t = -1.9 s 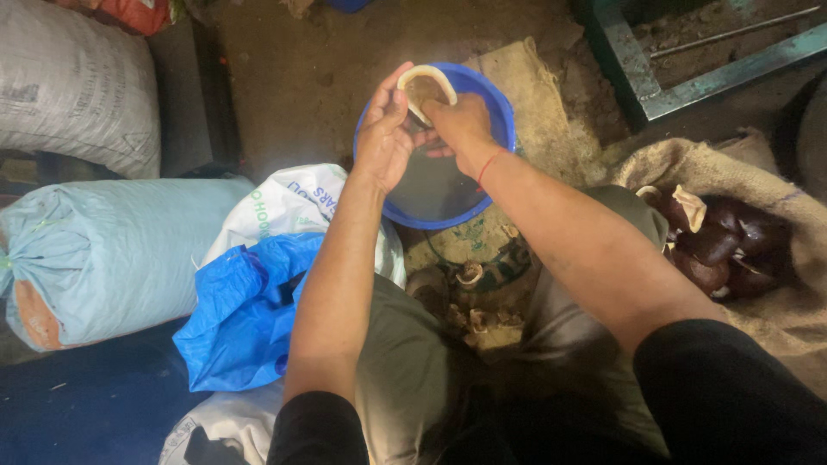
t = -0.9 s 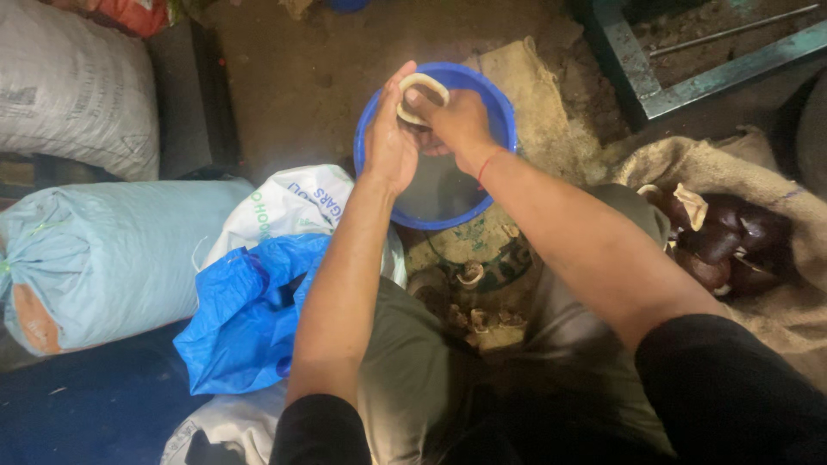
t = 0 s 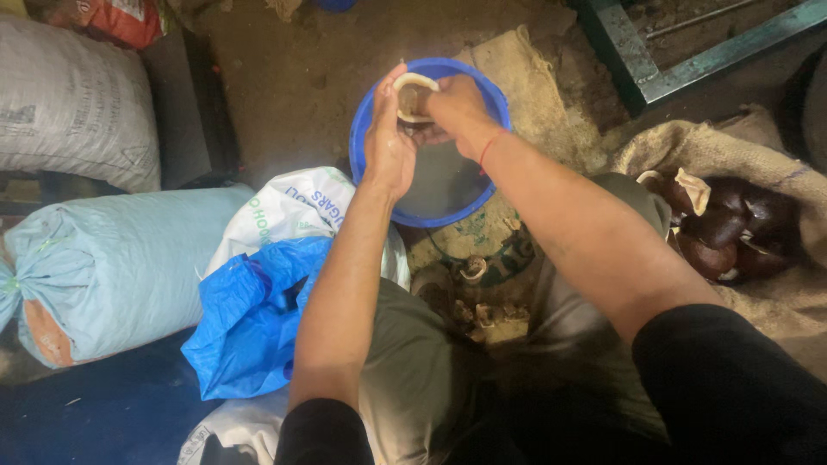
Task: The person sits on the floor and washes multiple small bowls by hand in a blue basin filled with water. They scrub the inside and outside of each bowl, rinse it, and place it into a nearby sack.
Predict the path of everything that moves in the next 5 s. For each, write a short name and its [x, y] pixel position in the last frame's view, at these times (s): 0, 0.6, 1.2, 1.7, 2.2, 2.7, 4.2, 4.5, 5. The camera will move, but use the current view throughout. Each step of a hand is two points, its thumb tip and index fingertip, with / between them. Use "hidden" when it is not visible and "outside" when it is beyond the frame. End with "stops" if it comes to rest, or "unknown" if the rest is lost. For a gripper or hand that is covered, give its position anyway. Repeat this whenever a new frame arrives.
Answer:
brown coconut half bowl: [415, 99] [409, 99] [410, 96] [406, 108] [410, 96] [406, 112] [410, 106] [419, 115] [416, 120]
left hand: [385, 88]/[401, 67] [368, 83]/[395, 65] [371, 81]/[395, 66] [362, 79]/[398, 86] [354, 82]/[389, 77] [355, 70]/[408, 100] [383, 71]/[425, 86] [389, 72]/[431, 88] [389, 70]/[437, 103]
right hand: [409, 98]/[412, 100] [409, 94]/[412, 97] [414, 87]/[429, 89] [411, 105]/[400, 78] [412, 84]/[419, 79] [399, 112]/[404, 96] [416, 96]/[421, 96] [417, 107]/[423, 114] [423, 114]/[444, 122]

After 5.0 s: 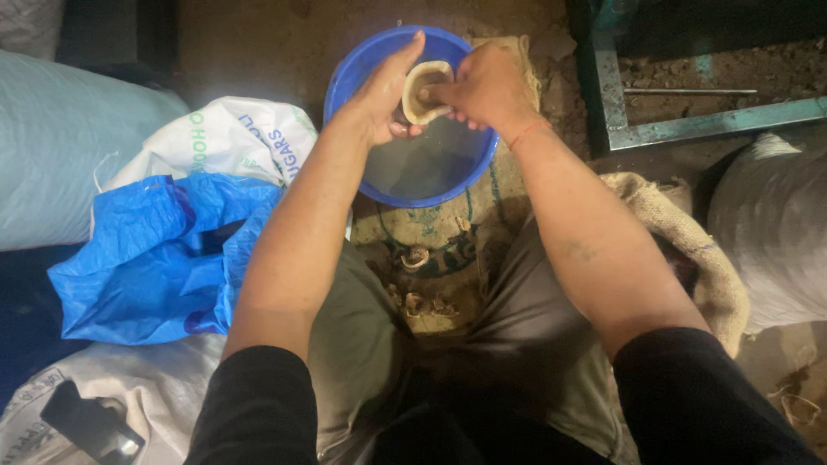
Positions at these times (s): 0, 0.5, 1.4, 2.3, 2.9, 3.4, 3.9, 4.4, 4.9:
brown coconut half bowl: [428, 93] [440, 91] hidden [458, 107] [495, 152] [488, 149] [494, 78] [611, 96] [669, 278]
left hand: [417, 30]/[451, 83] [425, 31]/[455, 81] [416, 179]/[414, 155] [469, 114]/[460, 91] [478, 142]/[478, 142] [450, 120]/[426, 98] [464, 124]/[450, 104] [462, 127]/[441, 105] [406, 96]/[387, 73]
right hand: [437, 90]/[457, 106] [439, 91]/[462, 94] [427, 185]/[435, 182] [475, 128]/[460, 87] [490, 165]/[489, 148] [468, 137]/[478, 138] [472, 93]/[471, 66] [596, 106]/[597, 69] [689, 271]/[696, 253]

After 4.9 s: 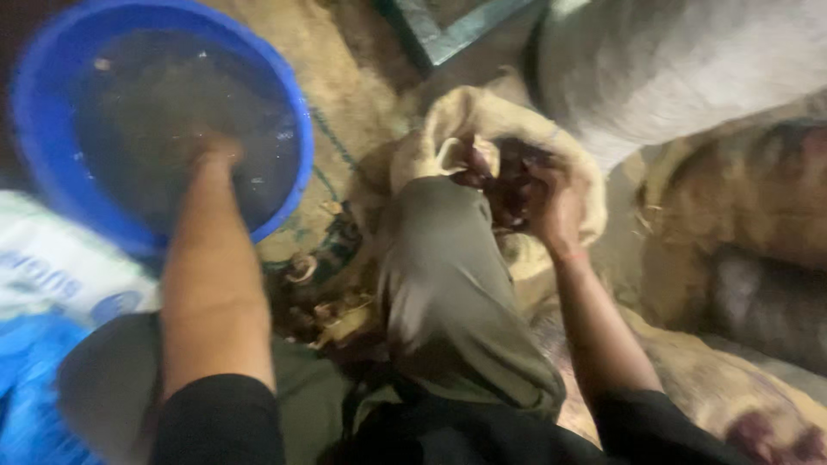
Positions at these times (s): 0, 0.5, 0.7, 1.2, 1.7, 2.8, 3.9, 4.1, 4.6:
brown coconut half bowl: hidden [188, 125] [108, 78] [4, 70] outside [194, 136] [368, 64] [501, 132] [527, 123]
left hand: [149, 74]/[99, 48] [176, 75]/[179, 76] [43, 2]/[104, 24] outside outside [213, 112]/[213, 118] [230, 156]/[207, 138] [215, 176]/[188, 164] [218, 183]/[200, 171]
right hand: [532, 174]/[533, 156] outside [201, 24]/[189, 49] [99, 141]/[25, 115] [75, 122]/[51, 111] [227, 137]/[217, 100] [325, 30]/[332, 25] [482, 141]/[496, 108] [469, 184]/[485, 152]

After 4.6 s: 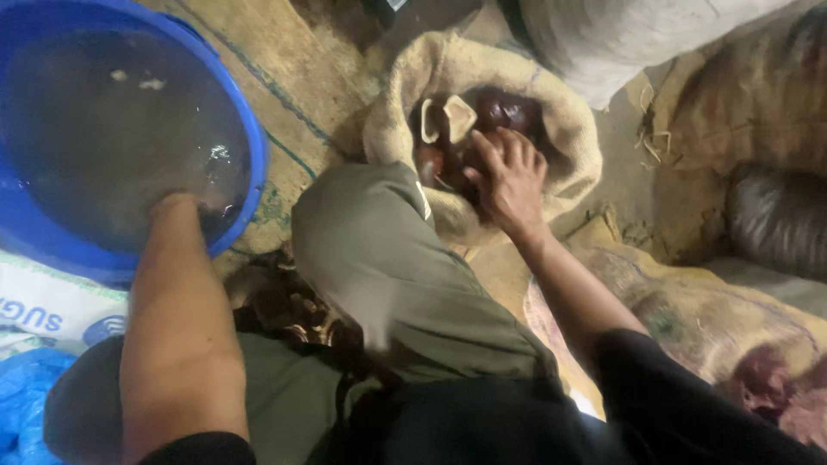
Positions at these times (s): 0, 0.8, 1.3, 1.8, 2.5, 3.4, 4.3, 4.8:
brown coconut half bowl: hidden [18, 179] outside [22, 148] [44, 155] [134, 195] [415, 148] [395, 146]
open burlap sack: [485, 136] [485, 136] [485, 136] [485, 136] [485, 136] [485, 136] [485, 136] [463, 178]
left hand: [220, 210]/[200, 201] [15, 136]/[17, 142] outside outside/[4, 122] [57, 102]/[83, 108] [90, 180]/[137, 171] [194, 209]/[159, 199] [216, 212]/[206, 206]
right hand: [465, 172]/[476, 134] [41, 188]/outside [111, 161]/[49, 173] [126, 220]/[17, 183] [93, 215]/[31, 179] [120, 154]/[118, 151] [408, 154]/[414, 110] [423, 90]/[428, 72]

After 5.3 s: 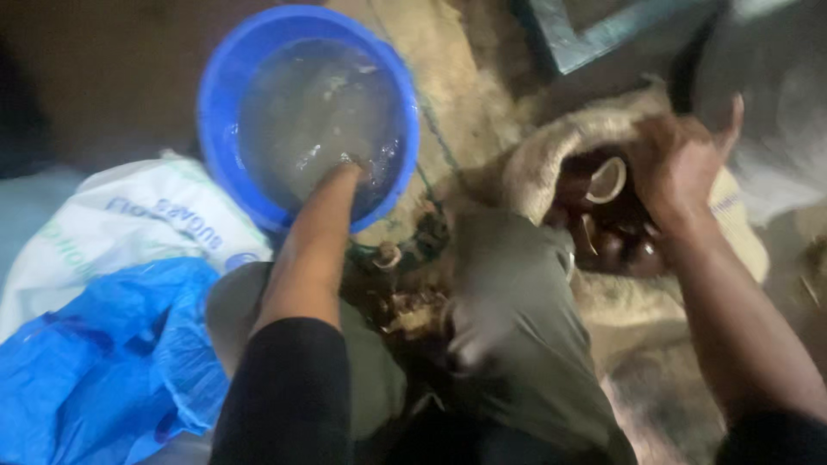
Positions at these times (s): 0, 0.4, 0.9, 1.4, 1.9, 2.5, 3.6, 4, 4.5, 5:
narrow coconut half bowl: hidden hidden [325, 113] [289, 82] [307, 101] [291, 87] [294, 100] [311, 103] [329, 133] [372, 152]
open burlap sack: [627, 213] [579, 152] stops
left hand: [371, 174]/[361, 177] [387, 158]/[383, 171] [295, 82]/[328, 95] [252, 53]/[269, 54] [273, 68]/[301, 71] [264, 56]/[301, 60] [241, 70]/[286, 65] [284, 56]/[327, 57] [301, 107]/[333, 110] [360, 130]/[366, 139]
right hand: [638, 142]/[640, 141] [656, 112]/[669, 94] [303, 119]/[299, 80] [333, 161]/[290, 117] [335, 170]/[327, 156] [347, 111]/[302, 91] [350, 129]/[295, 107] [321, 138]/[301, 113] [324, 154]/[305, 115] [369, 160]/[370, 151]

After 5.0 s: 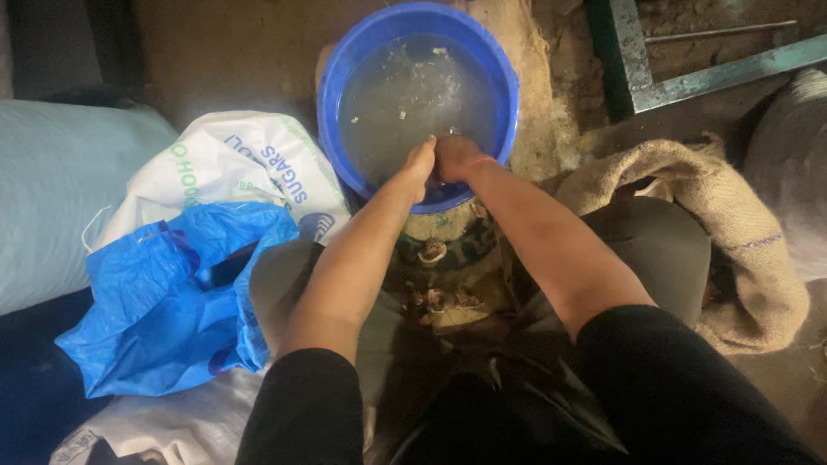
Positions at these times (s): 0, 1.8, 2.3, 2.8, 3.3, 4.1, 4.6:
oval coconut half bowl: hidden [406, 151] [402, 83] [402, 73] [412, 69] [405, 71] [437, 67]
left hand: [433, 139]/[432, 147] [426, 137]/[414, 128] [370, 39]/[390, 36] [377, 52]/[412, 42] [376, 61]/[411, 36] [376, 47]/[409, 43] [390, 52]/[427, 40]

